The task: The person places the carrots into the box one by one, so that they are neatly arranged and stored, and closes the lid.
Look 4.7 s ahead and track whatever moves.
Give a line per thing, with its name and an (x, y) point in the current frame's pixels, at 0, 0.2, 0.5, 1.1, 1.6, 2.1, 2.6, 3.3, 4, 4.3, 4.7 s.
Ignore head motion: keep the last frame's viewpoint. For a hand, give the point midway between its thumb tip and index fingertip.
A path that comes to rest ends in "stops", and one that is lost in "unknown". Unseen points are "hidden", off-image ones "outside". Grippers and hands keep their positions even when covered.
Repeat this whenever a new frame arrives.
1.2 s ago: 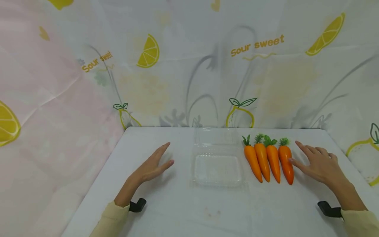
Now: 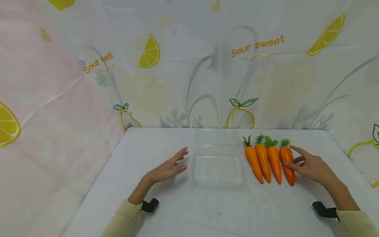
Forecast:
dark orange toy carrot with frilly leaves: (287, 163) (287, 163) (287, 163) (287, 163) (287, 163) (287, 164) (286, 160) (274, 157) (254, 154) (247, 153) (238, 155)
left hand: (184, 157) (185, 158) (187, 159) (188, 161) stops
right hand: (286, 158) (285, 157) (285, 157) (284, 158) (284, 158) (285, 158) (284, 155) (273, 150) (253, 148) (245, 148) (235, 150)

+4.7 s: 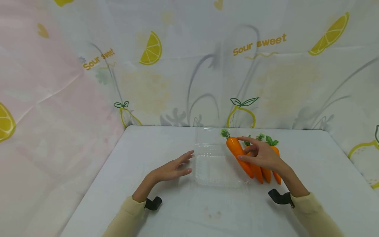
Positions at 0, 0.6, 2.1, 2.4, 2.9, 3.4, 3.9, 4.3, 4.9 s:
dark orange toy carrot with frilly leaves: (239, 154) (227, 159) (218, 175) stops
right hand: (235, 149) (223, 155) (214, 175) (214, 176) (215, 177) (217, 168) (227, 158) (237, 154) (252, 151)

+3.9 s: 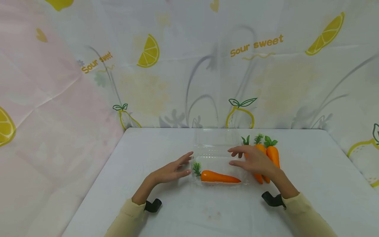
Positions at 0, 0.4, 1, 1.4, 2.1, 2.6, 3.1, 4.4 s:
right hand: (226, 159) (236, 155) (251, 152) (259, 153) (268, 156) (271, 156) stops

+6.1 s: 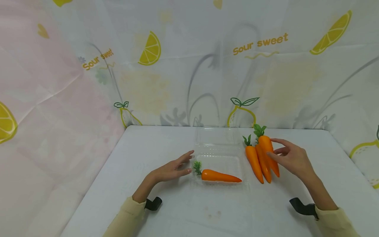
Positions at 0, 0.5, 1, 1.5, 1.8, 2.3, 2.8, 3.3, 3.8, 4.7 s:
orange toy carrot with broad leaves: (268, 153) (262, 151) (252, 150) (242, 150) (237, 149) (229, 151) (225, 155) (223, 159) (222, 164) (220, 167)
right hand: (267, 147) (260, 145) (250, 144) (239, 146) (234, 145) (226, 147) (221, 152) (217, 157) (216, 163) (215, 167)

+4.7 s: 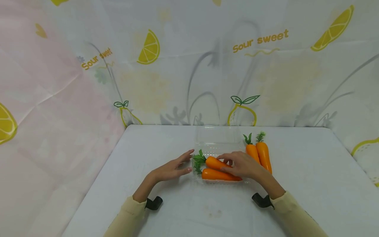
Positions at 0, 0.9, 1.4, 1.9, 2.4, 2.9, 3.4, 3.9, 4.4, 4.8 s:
right hand: (216, 166) (226, 157) (237, 152) (243, 152) (249, 153) (254, 153) (259, 153) stops

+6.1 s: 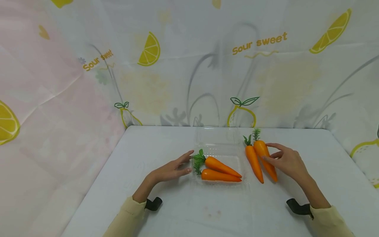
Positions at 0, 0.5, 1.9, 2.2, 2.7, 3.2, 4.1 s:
light orange toy carrot with feathery leaves: (265, 159) (260, 156) (231, 152) (227, 153) (225, 157) (223, 158) (221, 161)
right hand: (262, 153) (257, 150) (228, 147) (224, 150) (220, 154) (218, 156) (218, 160)

